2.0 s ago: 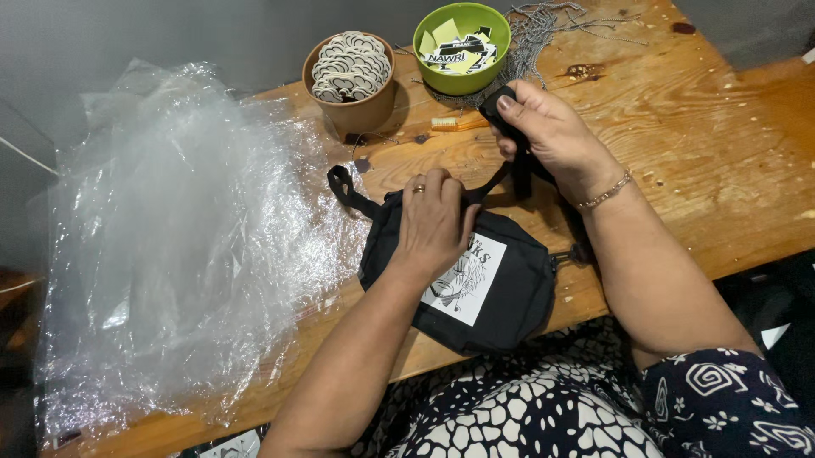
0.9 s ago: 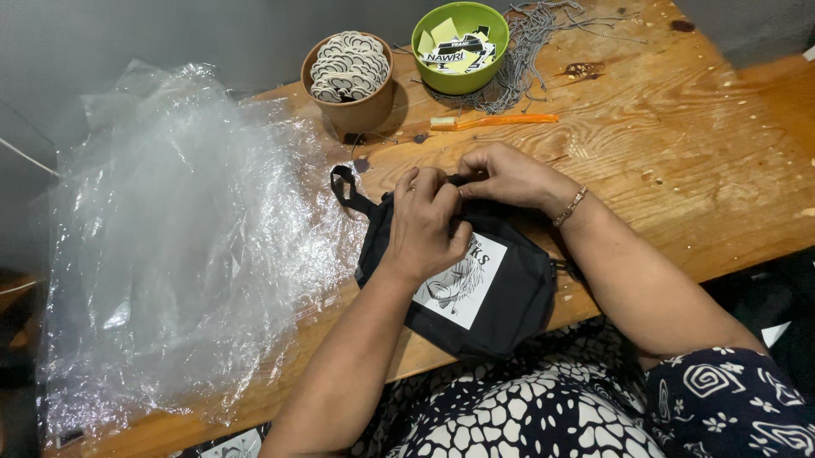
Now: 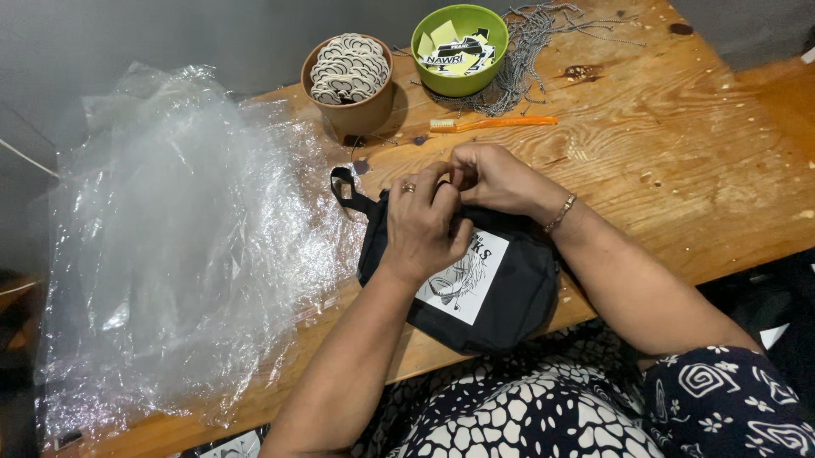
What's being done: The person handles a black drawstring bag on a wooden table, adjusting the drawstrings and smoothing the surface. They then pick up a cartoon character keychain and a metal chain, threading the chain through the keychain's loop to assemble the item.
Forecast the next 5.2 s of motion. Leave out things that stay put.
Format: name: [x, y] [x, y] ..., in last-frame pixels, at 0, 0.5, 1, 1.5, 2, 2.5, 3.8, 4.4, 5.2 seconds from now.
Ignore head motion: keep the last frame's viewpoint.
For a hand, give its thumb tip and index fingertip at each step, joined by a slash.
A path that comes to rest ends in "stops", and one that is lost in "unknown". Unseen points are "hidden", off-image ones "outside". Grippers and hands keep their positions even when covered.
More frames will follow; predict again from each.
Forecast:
black bag with white cartoon print: [458, 270] [461, 276] [459, 276] [459, 273] [457, 270] [461, 264] [455, 242] stops
left hand: [459, 214]/[449, 209] [467, 220]/[457, 212] [461, 223]/[455, 213] [462, 220]/[454, 208] [458, 217]/[453, 194] [462, 209]/[464, 181] [500, 220]/[479, 161] [499, 222]/[477, 171] [499, 227]/[483, 184]
right hand: [454, 202]/[453, 193] [474, 205]/[462, 199] [479, 187]/[477, 186] [477, 207]/[490, 214] [466, 224]/[459, 217] [468, 233]/[471, 225] [533, 210]/[531, 185] [507, 158]/[505, 151] [495, 133]/[493, 125]

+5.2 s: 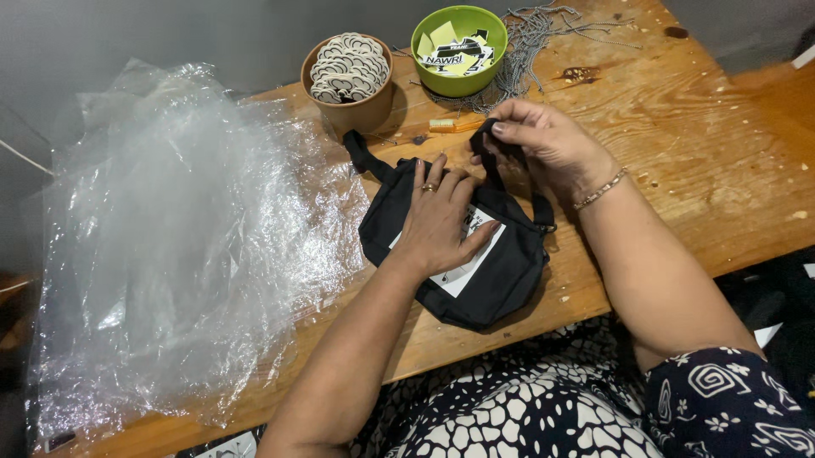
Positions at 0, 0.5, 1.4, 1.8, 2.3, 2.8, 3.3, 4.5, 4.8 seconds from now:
black bag with white cartoon print: [453, 243] [454, 244] [453, 243] [454, 244] [456, 245] [454, 250] [451, 248] [449, 258] [447, 263]
left hand: [499, 225]/[482, 183] [498, 227]/[489, 191] [486, 213]/[478, 199] [483, 207]/[479, 197] [488, 199]/[477, 176] [473, 198]/[459, 166] [473, 199]/[465, 167] [489, 229]/[482, 191] [486, 235]/[481, 193]
right hand: [495, 131]/[493, 124] [505, 128]/[495, 116] [474, 187]/[466, 145] [479, 200]/[475, 173] [473, 220]/[467, 213] [495, 228]/[486, 221] [476, 222]/[475, 193] [491, 241]/[474, 215] [488, 213]/[481, 207]

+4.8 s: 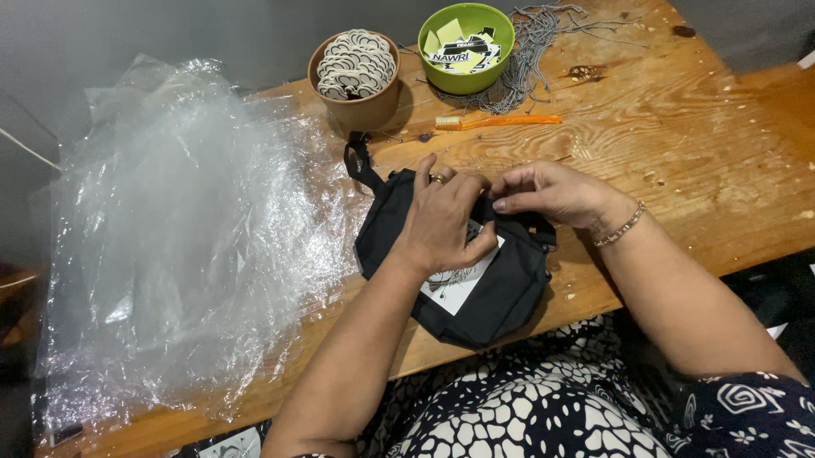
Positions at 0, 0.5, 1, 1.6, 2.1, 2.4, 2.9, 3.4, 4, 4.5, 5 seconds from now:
black bag with white cartoon print: [452, 260] [453, 259] [454, 260] [453, 256] [453, 259] [452, 257] [458, 249] [457, 254] [462, 252] [484, 220] [500, 241]
left hand: [491, 232]/[487, 190] [497, 224]/[476, 208] [490, 226]/[476, 205] [494, 218]/[471, 198] [493, 219]/[476, 198] [495, 216]/[474, 202] [494, 205]/[479, 195] [495, 207]/[474, 199] [498, 212]/[487, 181] [484, 201]/[481, 164] [486, 198]/[474, 167]
right hand: [494, 210]/[487, 204] [503, 218]/[492, 210] [475, 221]/[472, 228] [483, 186]/[487, 201] [486, 206]/[478, 207] [485, 198]/[483, 201] [487, 184]/[493, 194] [487, 186]/[490, 196] [490, 197]/[493, 202] [507, 170]/[508, 167] [503, 181]/[497, 176]

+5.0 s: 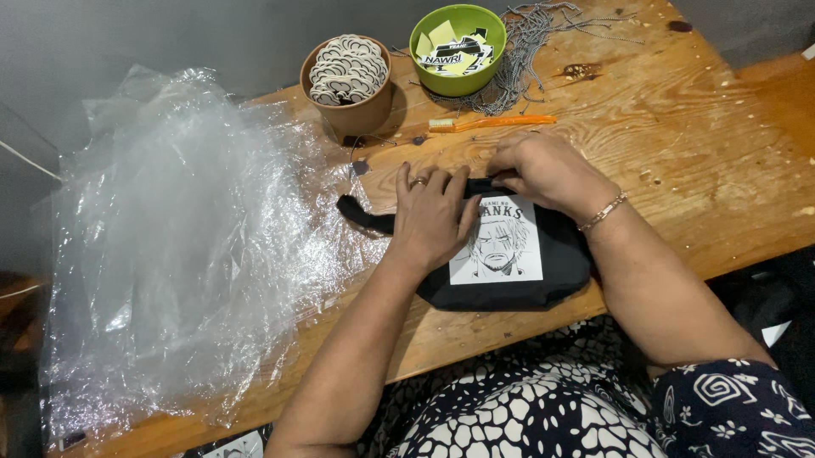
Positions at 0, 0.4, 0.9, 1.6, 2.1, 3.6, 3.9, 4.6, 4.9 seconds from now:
black bag with white cartoon print: [494, 243] [470, 212] [463, 218] [452, 230] [451, 237] [445, 229] [449, 229] [454, 218] [456, 217]
left hand: [479, 200]/[466, 170] [432, 173]/[423, 164] [449, 179]/[436, 152] [486, 151]/[476, 153] [458, 151]/[454, 163] [426, 161]/[432, 161] [436, 163]/[435, 155] [466, 205]/[444, 164] [466, 206]/[445, 162]
right hand: [496, 183]/[490, 177] [498, 136]/[500, 131] [480, 162]/[481, 144] [479, 171]/[483, 153] [476, 170]/[487, 123] [476, 170]/[483, 132] [480, 169]/[488, 134] [460, 189]/[458, 154] [449, 186]/[464, 140]

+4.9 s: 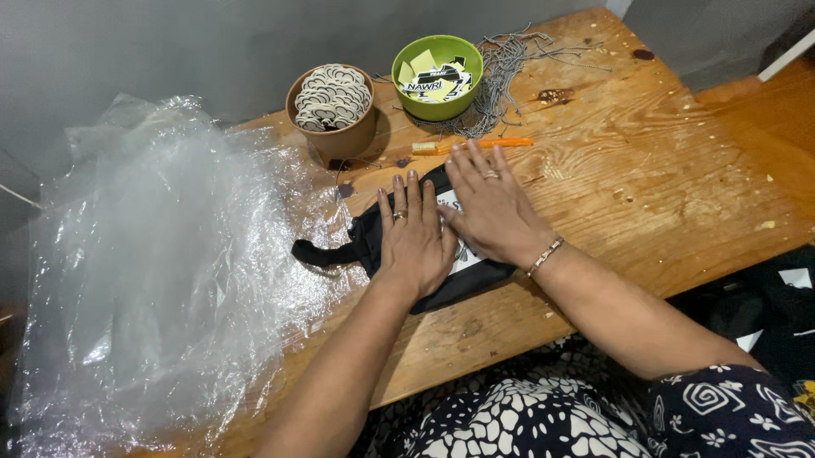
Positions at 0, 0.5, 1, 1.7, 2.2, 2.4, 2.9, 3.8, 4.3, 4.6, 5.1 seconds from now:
black bag with white cartoon print: [441, 238] [441, 237] [442, 236] [443, 238] [444, 237] [443, 239] [444, 239] [445, 247] [452, 248] [459, 245] [445, 232]
left hand: [449, 227]/[429, 185] [450, 228]/[425, 190] [450, 229]/[425, 190] [453, 237]/[432, 192] [451, 235]/[428, 191] [452, 232]/[427, 192] [454, 230]/[424, 192] [454, 237]/[420, 196] [402, 219]/[380, 214] [411, 211]/[403, 205] [394, 202]/[392, 184]
right hand: [433, 209]/[446, 164] [457, 191]/[486, 140] [459, 186]/[490, 136] [407, 263]/[413, 199] [416, 248]/[427, 199] [422, 240]/[436, 193] [448, 212]/[471, 166] [438, 217]/[446, 179] [446, 209]/[443, 178] [447, 219]/[421, 169] [481, 179]/[471, 160]

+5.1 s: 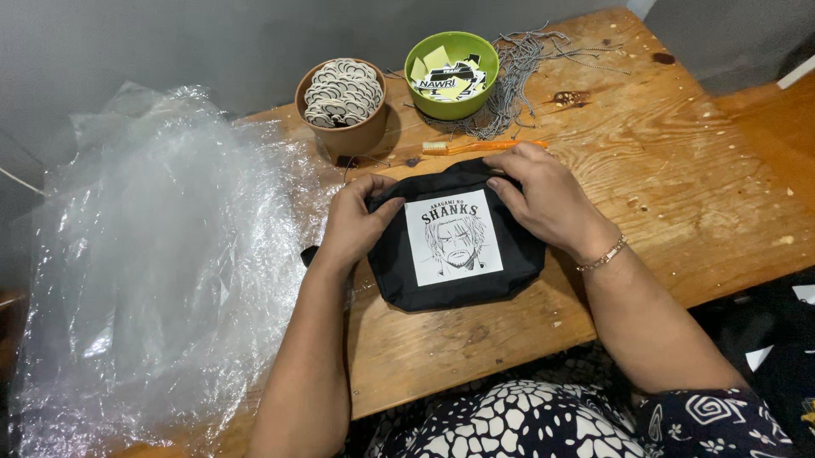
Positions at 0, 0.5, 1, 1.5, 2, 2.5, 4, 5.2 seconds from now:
black bag with white cartoon print: [455, 235] [474, 247] [487, 236] [494, 233] [490, 230] [484, 232] [474, 249] [473, 251]
left hand: [403, 203]/[402, 184] [422, 205]/[411, 164] [408, 200]/[400, 215] [410, 224]/[412, 211] [410, 205]/[415, 197] [416, 201]/[417, 197] [425, 220]/[423, 203] [421, 215]/[420, 198]
right hand: [494, 183]/[484, 163] [420, 195]/[411, 184] [448, 182]/[442, 179] [454, 180]/[450, 181] [453, 177]/[450, 175] [446, 179]/[444, 179] [431, 215]/[428, 194] [431, 204]/[442, 202]

